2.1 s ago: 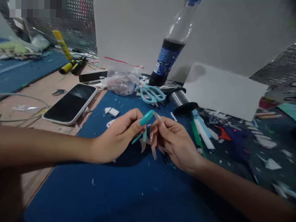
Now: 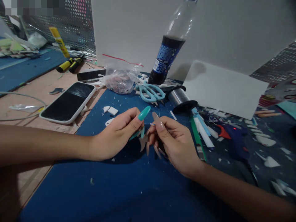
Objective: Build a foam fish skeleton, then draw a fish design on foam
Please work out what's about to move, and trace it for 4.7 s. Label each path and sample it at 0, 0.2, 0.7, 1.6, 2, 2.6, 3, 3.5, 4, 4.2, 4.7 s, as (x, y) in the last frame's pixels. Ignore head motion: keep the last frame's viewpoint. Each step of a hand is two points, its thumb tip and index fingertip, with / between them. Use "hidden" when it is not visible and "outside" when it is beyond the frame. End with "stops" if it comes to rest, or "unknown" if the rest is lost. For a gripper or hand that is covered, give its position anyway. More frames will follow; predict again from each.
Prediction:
curved metal tweezers: hidden (160, 140) (161, 139) (160, 139) (162, 139) (162, 134) (163, 130) hidden hidden hidden hidden
thin clear fishing line: (149, 124) (148, 125) (147, 125) (147, 125) (149, 125) (151, 123) (155, 123) (153, 121) (161, 154) stops
left hand: (145, 114)/(139, 127) (146, 113)/(140, 127) (148, 111)/(138, 128) (148, 135)/(140, 125) (151, 138)/(143, 125) (142, 116)/(138, 130) (146, 111)/(140, 125) (143, 110)/(139, 118) (147, 122)/(139, 111) (144, 118)/(140, 114) (134, 114)/(139, 117)
right hand: (154, 119)/(149, 133) (152, 118)/(150, 133) (149, 121)/(149, 137) (152, 118)/(153, 135) (155, 117)/(154, 134) (153, 120)/(149, 135) (175, 113)/(146, 135) (154, 119)/(152, 132) (160, 112)/(159, 127) (160, 112)/(159, 128) (159, 113)/(157, 129)

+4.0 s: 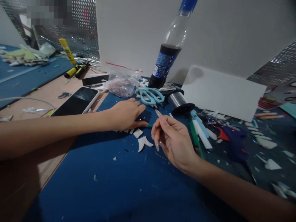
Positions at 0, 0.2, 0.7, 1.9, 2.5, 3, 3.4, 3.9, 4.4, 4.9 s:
thin clear fishing line: (158, 153) (159, 154) (159, 154) (152, 125) (151, 126) (152, 126) (152, 126) (149, 125) (147, 124) (147, 124)
left hand: (147, 124)/(139, 114) (144, 120)/(141, 117) (134, 116)/(140, 120) (147, 122)/(138, 135) (148, 123)/(139, 134) (148, 123)/(140, 135) (148, 123)/(140, 135) (149, 122)/(145, 128) (149, 120)/(143, 128) (147, 116)/(144, 125)
right hand: (158, 114)/(157, 128) (158, 115)/(157, 129) (157, 115)/(156, 130) (158, 122)/(155, 138) (157, 122)/(156, 140) (157, 123)/(156, 141) (157, 122)/(155, 140) (152, 122)/(152, 138) (148, 121)/(150, 137) (148, 122)/(148, 136)

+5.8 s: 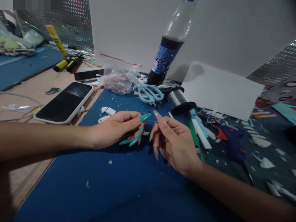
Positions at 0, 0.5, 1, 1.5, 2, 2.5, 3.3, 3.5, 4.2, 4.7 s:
left hand: (146, 120)/(144, 128) (144, 118)/(141, 127) (147, 124)/(142, 133) (147, 123)/(142, 135) (149, 124)/(139, 135) (144, 116)/(136, 125) (144, 120)/(137, 132) (144, 120)/(138, 133) stops
right hand: (158, 116)/(155, 133) (157, 117)/(153, 132) (154, 121)/(153, 138) (152, 121)/(151, 138) (153, 120)/(151, 137) (159, 120)/(155, 137) (161, 122)/(155, 136) (157, 122)/(154, 137) (155, 124)/(152, 138) (149, 123)/(150, 138)

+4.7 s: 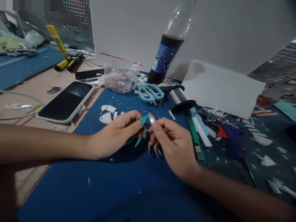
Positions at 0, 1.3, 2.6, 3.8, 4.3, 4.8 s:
curved metal tweezers: (160, 141) hidden hidden (167, 129) stops
thin clear fishing line: (148, 125) (156, 126) (178, 143) (154, 129) (152, 129) (151, 129)
left hand: (146, 119)/(140, 130) (148, 115)/(135, 125) (162, 150)/(159, 145) (148, 119)/(141, 131) stops
right hand: (150, 121)/(150, 135) (178, 113)/(146, 132) (172, 97)/(170, 113) (160, 130)/(159, 143) (157, 130)/(157, 144) (157, 130)/(156, 143)

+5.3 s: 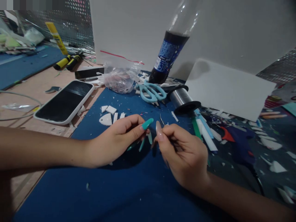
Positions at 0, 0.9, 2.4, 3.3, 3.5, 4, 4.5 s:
thin clear fishing line: (152, 132) (155, 129) (157, 126) (161, 126) (160, 129) (151, 136) (149, 135)
left hand: (150, 124)/(145, 135) (139, 122)/(134, 136) (139, 114)/(134, 113) (145, 103)/(135, 113) (143, 113)/(136, 129) (144, 120)/(139, 133) (145, 120)/(140, 133)
right hand: (157, 131)/(158, 145) (164, 126)/(148, 141) (159, 117)/(159, 133) (165, 118)/(163, 135) (166, 126)/(163, 144) (155, 139)/(156, 155) (154, 140)/(157, 155)

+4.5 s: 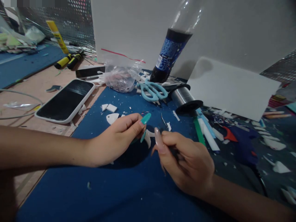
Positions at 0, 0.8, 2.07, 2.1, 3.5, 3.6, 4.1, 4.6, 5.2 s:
thin clear fishing line: (151, 134) (149, 132) (153, 128) (152, 128) (150, 129) stops
left hand: (146, 120)/(141, 133) (146, 120)/(139, 134) (144, 111)/(140, 128) (144, 111)/(141, 128) (154, 112)/(141, 130) (153, 111)/(140, 130) (146, 112)/(139, 129) (147, 114)/(139, 130) (147, 116)/(140, 132)
right hand: (156, 139)/(159, 154) (154, 137)/(155, 151) (162, 127)/(159, 140) (162, 127)/(159, 141) (158, 131)/(155, 146) (157, 131)/(154, 146) (154, 132)/(153, 147) (156, 127)/(155, 143) (156, 127)/(155, 143)

